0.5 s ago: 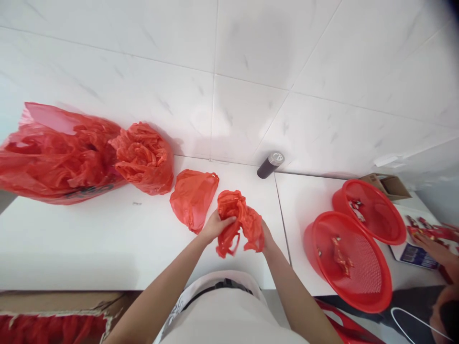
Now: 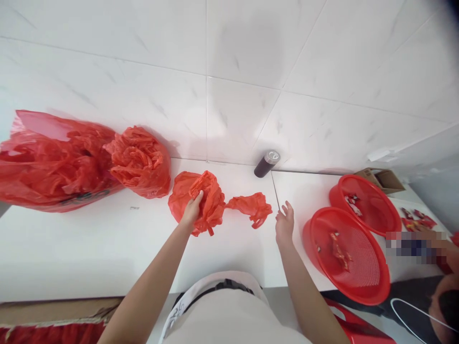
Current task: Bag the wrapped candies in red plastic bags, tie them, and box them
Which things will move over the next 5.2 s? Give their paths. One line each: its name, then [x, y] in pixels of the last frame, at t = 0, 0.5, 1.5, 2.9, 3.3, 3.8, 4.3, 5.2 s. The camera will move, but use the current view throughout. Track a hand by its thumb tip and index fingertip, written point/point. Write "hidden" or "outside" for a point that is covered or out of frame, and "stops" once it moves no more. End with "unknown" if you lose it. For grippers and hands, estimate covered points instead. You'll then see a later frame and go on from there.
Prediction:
red plastic bag with long handles: [207, 208] [213, 213] [226, 223] [214, 250] [222, 253] [256, 198] [216, 256] [239, 251]
red plastic bag: [252, 207] [250, 205] [257, 219] [257, 219] [257, 219] [257, 219] [259, 205] [242, 178]
crumpled red plastic bag: [208, 185] [212, 181] [219, 173] stops
red plastic colander basket: [346, 254] [346, 254] [346, 254] [346, 254] [346, 254] [346, 254] [346, 254] [317, 234]
right hand: [278, 210]/[283, 200] [260, 205]/[260, 204] [266, 220]/[264, 222] [243, 247]/[238, 238] [236, 254]/[230, 233] [285, 229]/[286, 227] [258, 224]/[267, 214] [280, 221]/[286, 212]

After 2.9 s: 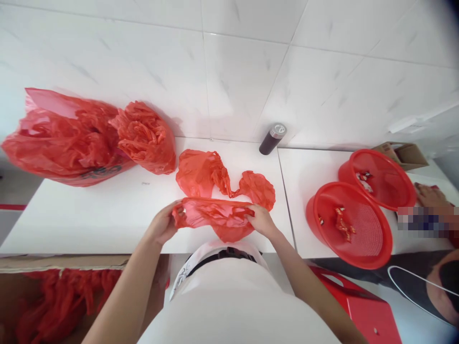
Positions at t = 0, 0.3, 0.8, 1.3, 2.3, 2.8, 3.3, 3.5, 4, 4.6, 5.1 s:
red plastic bag with long handles: [217, 216] [223, 217] [256, 166] [219, 225] [240, 218] [232, 222] [234, 220] [235, 220] [232, 216] [231, 215] [229, 218]
red plastic bag: [257, 189] [257, 189] [257, 189] [261, 180] [244, 155] stops
red plastic colander basket: [349, 224] [349, 224] [349, 224] [349, 224] [318, 203] [285, 189] stops
handful of red and gold wrapped candies: [344, 223] [344, 223] [344, 223] [344, 223] [344, 223] [344, 223] [272, 188] [269, 186] [268, 195] [222, 217] [222, 217]
left hand: [180, 204]/[181, 202] [219, 213]/[219, 208] [193, 189]/[204, 188] [181, 221]/[198, 217] [209, 221]/[216, 200] [203, 224]/[209, 203] [204, 223]/[208, 203] [206, 222]/[209, 202] [208, 219]/[207, 198] [209, 221]/[207, 198] [204, 222]/[193, 211]
right hand: [244, 215]/[239, 208] [236, 218]/[230, 200] [284, 196]/[285, 194] [260, 197]/[269, 188] [282, 193]/[288, 186] [272, 181]/[283, 177] [266, 190]/[272, 181] [262, 184]/[270, 175] [265, 179]/[258, 185] [263, 200]/[267, 189] [272, 197]/[272, 197]

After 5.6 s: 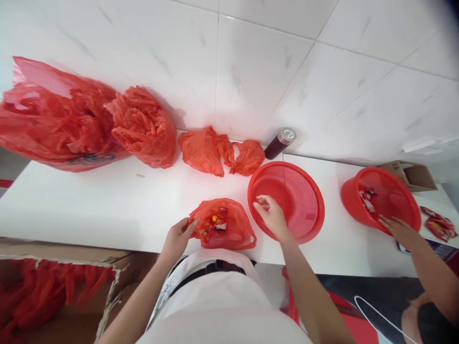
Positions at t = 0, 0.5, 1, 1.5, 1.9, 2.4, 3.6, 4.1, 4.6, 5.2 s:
red plastic bag with long handles: [223, 226] [223, 226] [215, 234] [206, 225] [200, 244] [197, 252] [208, 242] [200, 229] [106, 215] [77, 211]
handful of red and gold wrapped candies: [217, 221] [217, 221] [213, 231] hidden hidden hidden hidden hidden hidden hidden
right hand: [253, 207]/[255, 200] [256, 207]/[258, 205] [253, 257]/[246, 251] [275, 220]/[271, 217] [238, 260]/[232, 252] [200, 261]/[187, 254] [224, 236]/[224, 249] [231, 217]/[228, 224] [241, 207]/[239, 208] [238, 197]/[236, 190]

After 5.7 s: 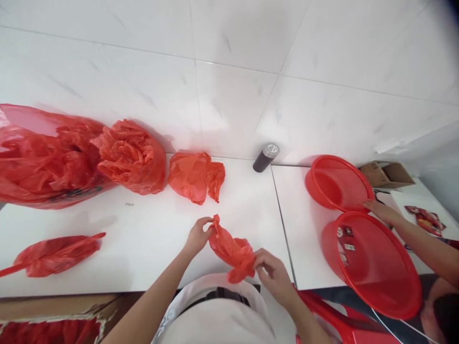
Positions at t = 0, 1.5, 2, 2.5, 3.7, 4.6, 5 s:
red plastic bag: [232, 250] [229, 258] [235, 254] [235, 243] [233, 238] [222, 244] [207, 256]
red plastic colander basket: [372, 263] [314, 230] [312, 234] stops
handful of red and white wrapped candies: [345, 244] [345, 244] [318, 236] [298, 231] [227, 235] [223, 239] [201, 254]
left hand: [215, 229]/[212, 221] [200, 245]/[200, 244] [206, 245]/[205, 246] [207, 239]/[207, 241] [205, 240]/[203, 240] [188, 250]/[183, 259] [172, 264]/[162, 279]
right hand: [260, 265]/[256, 269] [302, 211]/[307, 206] unknown

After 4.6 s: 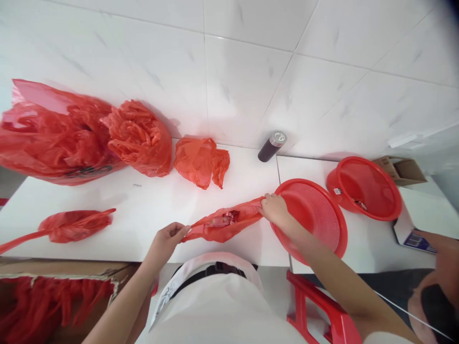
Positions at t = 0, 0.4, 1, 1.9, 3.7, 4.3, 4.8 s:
red plastic bag: [224, 224] [211, 229] [202, 243] [205, 245] hidden [106, 239] [107, 236]
handful of red and white wrapped candies: [225, 220] [204, 227] hidden hidden hidden hidden hidden
left hand: [192, 225]/[187, 234] [178, 234]/[169, 247] [217, 244]/[210, 258] [193, 234]/[203, 232] unknown
right hand: [258, 207]/[262, 211] [259, 212]/[264, 222] [214, 245]/[206, 239] [203, 232]/[196, 233] [230, 229]/[231, 233] [231, 233]/[232, 237] [231, 235]/[230, 239]

